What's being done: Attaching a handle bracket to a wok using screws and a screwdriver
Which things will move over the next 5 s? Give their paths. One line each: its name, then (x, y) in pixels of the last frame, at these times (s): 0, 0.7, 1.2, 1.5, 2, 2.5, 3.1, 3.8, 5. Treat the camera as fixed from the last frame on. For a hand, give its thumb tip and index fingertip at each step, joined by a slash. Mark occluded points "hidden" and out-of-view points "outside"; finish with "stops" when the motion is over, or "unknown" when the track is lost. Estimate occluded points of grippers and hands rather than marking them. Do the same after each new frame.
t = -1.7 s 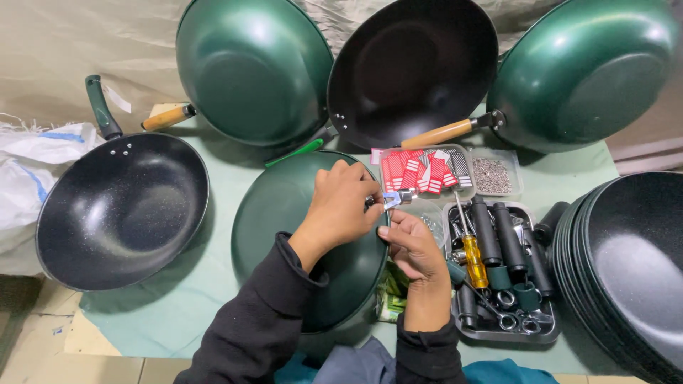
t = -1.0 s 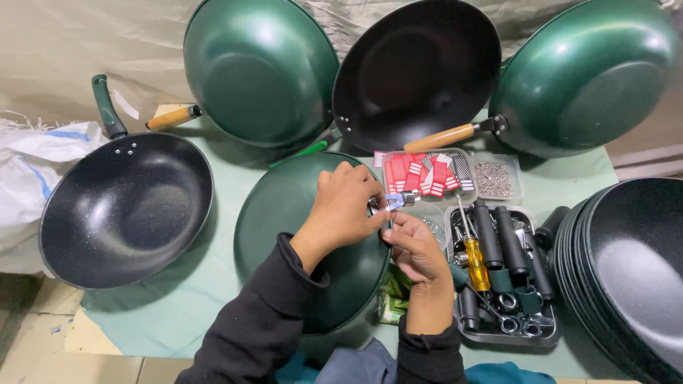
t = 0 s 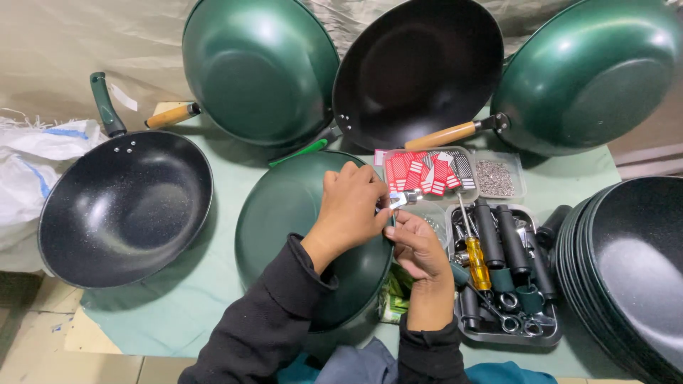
right hand: (382, 228)/(377, 215) (401, 217)/(398, 219) (400, 215)/(397, 219) (393, 218)/(390, 220) stops

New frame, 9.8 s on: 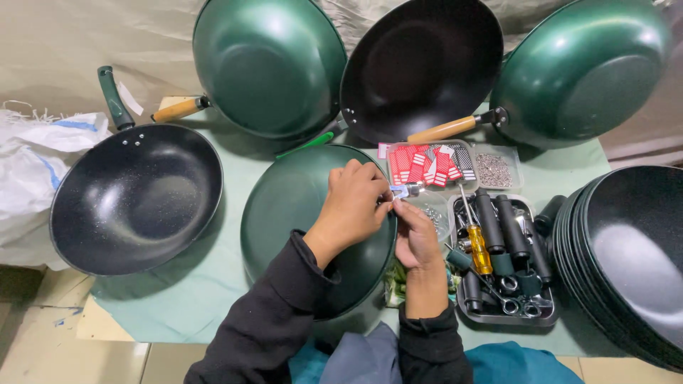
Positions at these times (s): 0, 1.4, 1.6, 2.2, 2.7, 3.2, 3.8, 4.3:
green wok with black interior: (318, 231) (303, 239) (304, 245) (326, 241) (323, 245) (324, 243) (331, 242) (337, 241)
metal handle bracket: (404, 191) (205, 265) (197, 272) (225, 247) (222, 248) (221, 247) (226, 245) (228, 245)
yellow-handled screwdriver: (476, 235) (476, 235) (476, 235) (476, 235) (476, 244) (475, 253) (370, 228) (290, 241)
left hand: (386, 206)/(381, 205) (231, 232)/(232, 207) (232, 231)/(235, 219) (241, 228)/(248, 240) (234, 255)/(244, 253) (241, 257)/(251, 255) (244, 246)/(240, 244) (247, 253)/(242, 253)
right hand: (395, 201)/(389, 206) (220, 277)/(238, 275) (208, 284)/(228, 283) (267, 284)/(279, 276) (455, 210)/(460, 210) (467, 206)/(472, 210) (357, 232)/(360, 227) (301, 253)/(291, 237)

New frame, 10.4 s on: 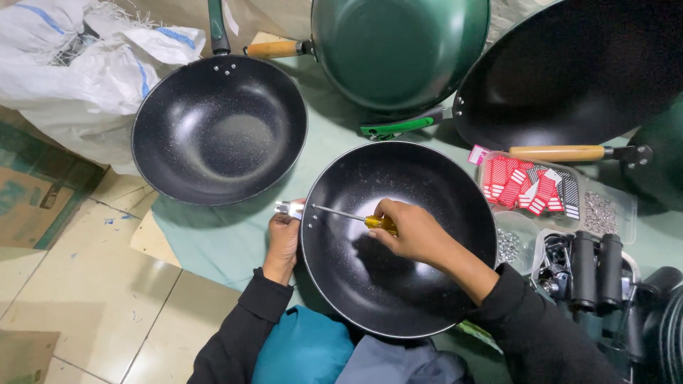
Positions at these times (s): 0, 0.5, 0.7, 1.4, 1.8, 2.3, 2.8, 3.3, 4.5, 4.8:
right hand: (371, 234)/(378, 219) (374, 220)/(378, 221) (370, 231)/(375, 219) (369, 238)/(375, 217) (369, 236)/(374, 220) (371, 226)/(375, 220) (369, 231)/(371, 222) (369, 237)/(375, 222) (370, 232)/(373, 224) (369, 239)/(374, 223)

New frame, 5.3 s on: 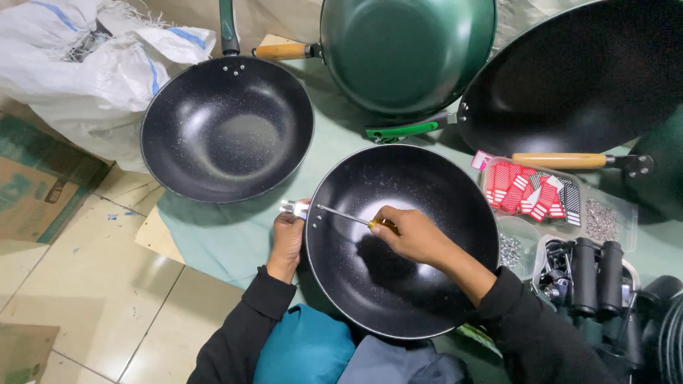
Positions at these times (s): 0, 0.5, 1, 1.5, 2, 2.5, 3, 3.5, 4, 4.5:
left hand: (314, 215)/(310, 202) (315, 214)/(312, 203) (317, 217)/(311, 214) stops
right hand: (373, 228)/(376, 224) (377, 230)/(379, 219) (376, 242)/(378, 230) (375, 234)/(374, 222) (375, 246)/(379, 225) (375, 240)/(379, 230) (375, 233)/(380, 231) (375, 247)/(378, 227) (375, 239)/(380, 231) (377, 233)/(379, 231)

